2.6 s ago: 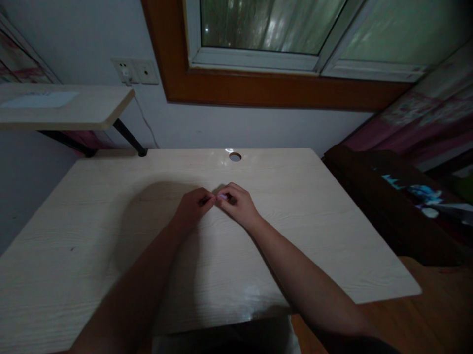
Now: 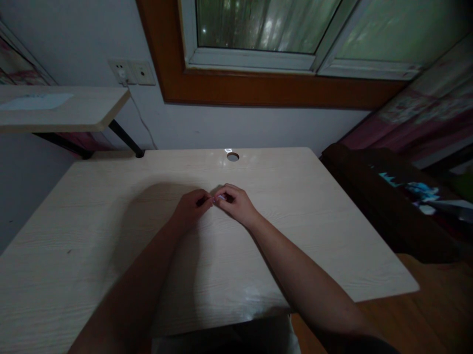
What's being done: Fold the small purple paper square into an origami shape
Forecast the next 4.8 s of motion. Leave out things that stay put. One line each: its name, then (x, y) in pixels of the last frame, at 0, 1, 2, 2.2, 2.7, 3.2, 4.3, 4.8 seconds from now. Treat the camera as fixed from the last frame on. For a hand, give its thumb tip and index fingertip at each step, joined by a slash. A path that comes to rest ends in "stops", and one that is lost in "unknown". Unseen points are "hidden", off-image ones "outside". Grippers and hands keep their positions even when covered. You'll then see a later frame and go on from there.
small purple folded paper: (218, 199) (213, 201) (215, 197) (218, 196) (210, 190) (214, 196) (215, 192) (215, 199)
left hand: (212, 201)/(211, 205) (211, 199)/(210, 206) (211, 199)/(210, 204) (211, 199)/(210, 204) (206, 193)/(207, 198) (212, 198)/(211, 201) (210, 196)/(210, 196) (212, 201)/(211, 206)

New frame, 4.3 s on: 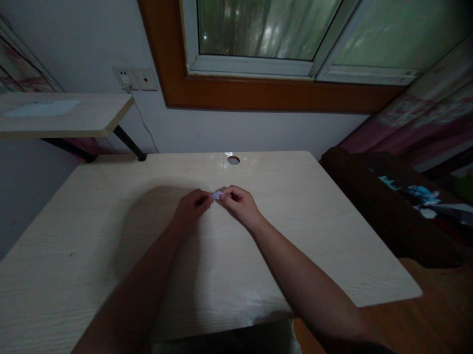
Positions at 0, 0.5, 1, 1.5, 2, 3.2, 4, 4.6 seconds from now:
left hand: (212, 200)/(211, 199) (213, 204)/(213, 210) (210, 201)/(210, 207) (212, 202)/(212, 207) (204, 197)/(206, 202) (209, 198)/(208, 200) (207, 194)/(207, 195) (207, 192)/(208, 196)

